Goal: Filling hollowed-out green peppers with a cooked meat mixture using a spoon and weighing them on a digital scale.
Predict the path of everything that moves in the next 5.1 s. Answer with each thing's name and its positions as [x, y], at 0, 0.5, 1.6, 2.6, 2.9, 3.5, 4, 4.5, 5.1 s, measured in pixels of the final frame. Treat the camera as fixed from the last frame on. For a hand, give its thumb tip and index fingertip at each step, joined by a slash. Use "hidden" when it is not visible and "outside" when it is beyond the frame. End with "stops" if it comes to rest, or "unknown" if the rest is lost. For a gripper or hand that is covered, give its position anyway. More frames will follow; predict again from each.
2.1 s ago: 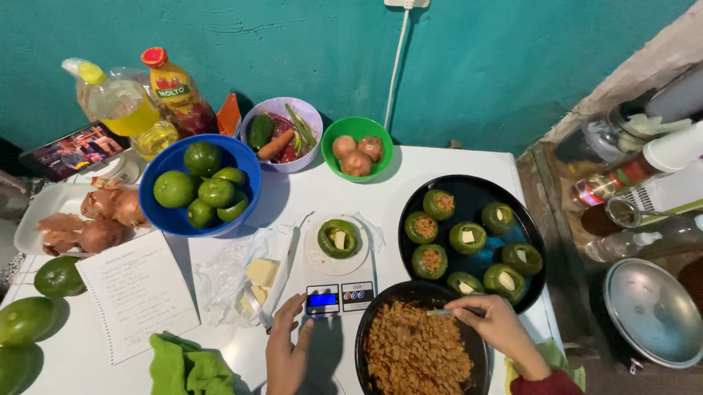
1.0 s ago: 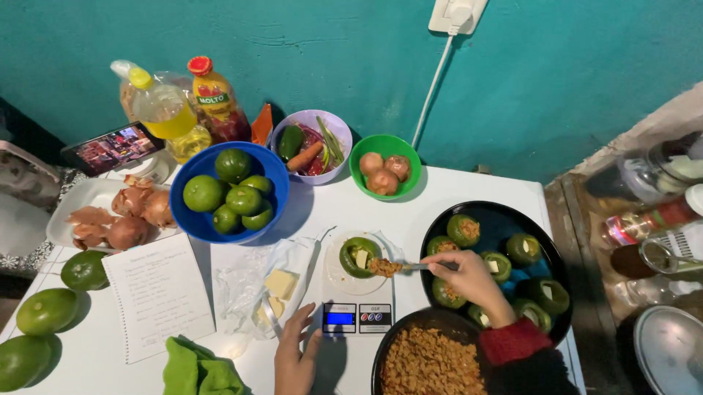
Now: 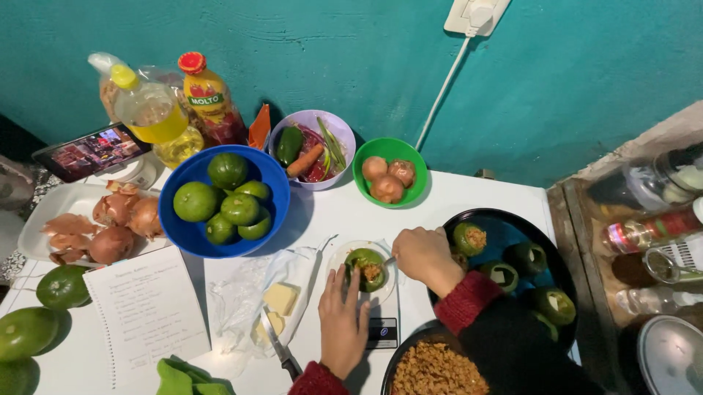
metal spoon: [388, 262] hidden [390, 265] [450, 363] [455, 370] [468, 373] [444, 322] [398, 267] [385, 256]
left hand: [365, 302]/[354, 270] [391, 294]/[373, 262] [387, 304]/[360, 272] [370, 342]/[363, 308] [357, 348]/[355, 315] [352, 353]/[355, 320] [345, 334]/[344, 304] [361, 303]/[354, 271] [394, 301]/[366, 260]
right hand: [400, 253]/[398, 258] [394, 253]/[397, 252] [412, 277]/[401, 266] [464, 368]/[462, 360] [470, 375]/[469, 371] [485, 380]/[482, 373] [468, 327]/[463, 318] [410, 265]/[407, 263] [404, 250]/[401, 253]

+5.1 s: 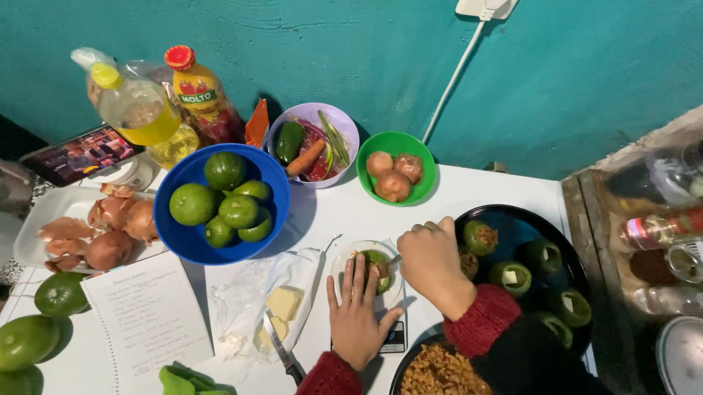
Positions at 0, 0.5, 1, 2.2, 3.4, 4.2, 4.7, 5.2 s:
metal spoon: [393, 261] [400, 290] [399, 287] [396, 293] [500, 385] [471, 377] [480, 369] [419, 287]
left hand: [403, 308]/[372, 265] [388, 309]/[362, 278] [377, 296]/[363, 271] [377, 302]/[369, 276] [388, 358]/[387, 324] [358, 359]/[362, 331] [346, 356]/[348, 330] [345, 330]/[342, 302]
right hand: [413, 255]/[410, 258] [429, 312]/[410, 292] [428, 308]/[409, 290] [420, 320]/[405, 295] outside/[500, 383] [489, 391]/[482, 379] [504, 378]/[495, 368] [439, 290]/[432, 283]

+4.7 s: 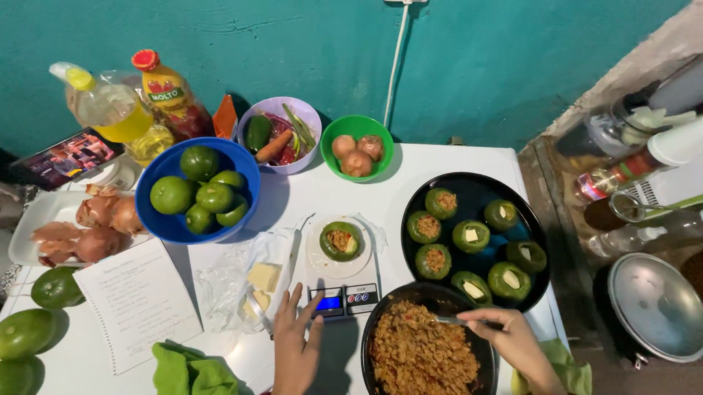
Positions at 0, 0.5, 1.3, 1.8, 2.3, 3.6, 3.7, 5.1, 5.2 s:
metal spoon: [448, 319] [383, 251] [366, 248] [362, 253] [363, 260] [364, 251] [364, 251] [432, 329] [435, 328]
left hand: [320, 318]/[321, 295] [316, 293]/[312, 270] [367, 271]/[346, 237] [359, 273]/[330, 244] [349, 278]/[326, 253] [348, 270]/[329, 245] [349, 272]/[330, 245] [333, 309]/[333, 283] [333, 310]/[332, 284]
right hand: [469, 324]/[461, 317] [401, 250]/[395, 245] [382, 253]/[371, 244] [386, 269]/[371, 251] [392, 277]/[374, 260] [387, 267]/[372, 253] [388, 266]/[372, 252] [449, 334]/[441, 324] [450, 332]/[443, 325]

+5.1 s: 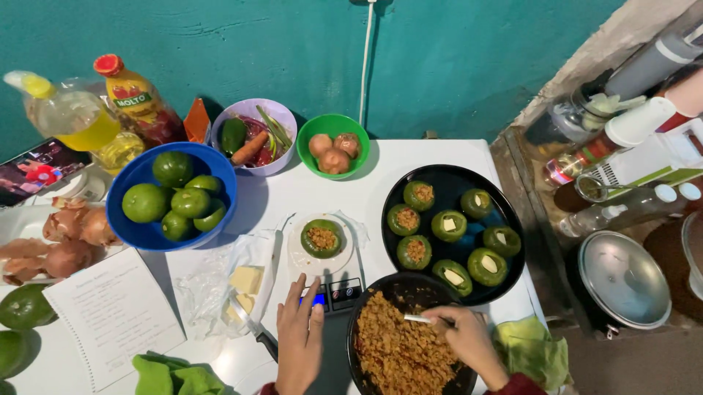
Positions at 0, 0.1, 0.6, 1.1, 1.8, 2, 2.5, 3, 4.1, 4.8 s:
metal spoon: [417, 319] [420, 318] [437, 311] [405, 276] [352, 230] [354, 229] [353, 229] [350, 233] [348, 243] [347, 247]
left hand: [318, 305]/[317, 280] [318, 306]/[316, 281] [308, 312]/[307, 290] [307, 303]/[302, 283] [314, 247]/[306, 221] [332, 245]/[337, 227] [338, 247]/[333, 234] [331, 243]/[331, 237] [329, 249]/[310, 221] [317, 246]/[303, 223]
right hand: [433, 322]/[426, 314] [434, 321]/[428, 315] [450, 312]/[443, 307] [422, 276]/[417, 271] [363, 228]/[358, 227] [365, 228]/[359, 227] [363, 228]/[357, 228] [364, 235]/[357, 232] [368, 263]/[355, 247] [372, 267]/[354, 249]

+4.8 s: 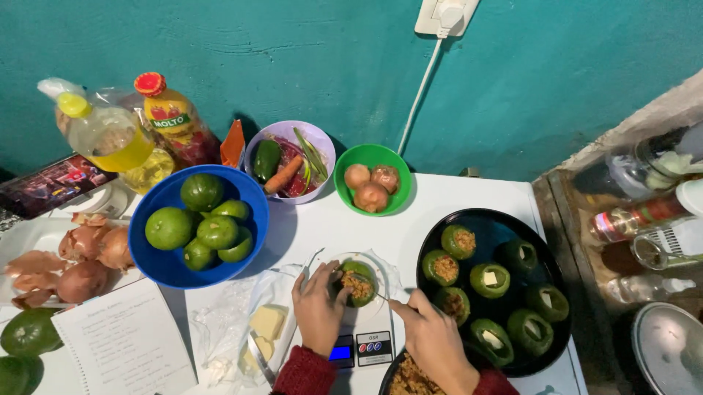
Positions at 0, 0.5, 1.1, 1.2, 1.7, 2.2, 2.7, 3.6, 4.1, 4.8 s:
metal spoon: [382, 297] [379, 297] [394, 292] [395, 298] [378, 302] [377, 300] [380, 295] [377, 283] [377, 293] [374, 288]
left hand: [348, 290]/[335, 265] [355, 297]/[338, 265] [365, 308]/[333, 267] [366, 307]/[332, 266] [358, 302]/[327, 263] [357, 305]/[327, 267] [359, 304]/[325, 263] [359, 304]/[327, 266] [358, 303]/[327, 264] [359, 314]/[329, 269]
right hand: [409, 324]/[390, 301] [403, 324]/[387, 302] [420, 315]/[407, 298] [417, 323]/[405, 302] [401, 327]/[386, 302] [403, 328]/[382, 302] [399, 310]/[390, 294] [399, 306]/[382, 280] [404, 315]/[384, 287] [399, 303]/[380, 285]

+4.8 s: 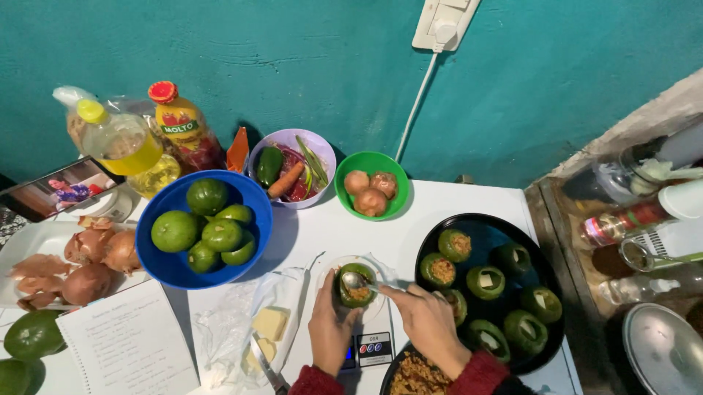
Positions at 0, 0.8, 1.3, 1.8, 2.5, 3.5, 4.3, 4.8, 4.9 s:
metal spoon: [375, 287] [378, 299] [376, 293] [379, 290] [387, 285] [459, 379] [445, 387] [435, 389] [438, 384]
left hand: [361, 314]/[331, 270] [360, 310]/[328, 269] [359, 310]/[329, 269] [358, 307]/[329, 267] [353, 313]/[328, 275] outside/[334, 387] outside/[339, 391] outside/[344, 376] outside/[347, 374]
right hand: [400, 301]/[381, 285] [405, 318]/[391, 296] [405, 312]/[384, 289] [404, 308]/[387, 289] [409, 299]/[399, 287] [489, 390]/[474, 373] [463, 393]/[450, 382] [452, 389]/[440, 379] [457, 386]/[445, 378]

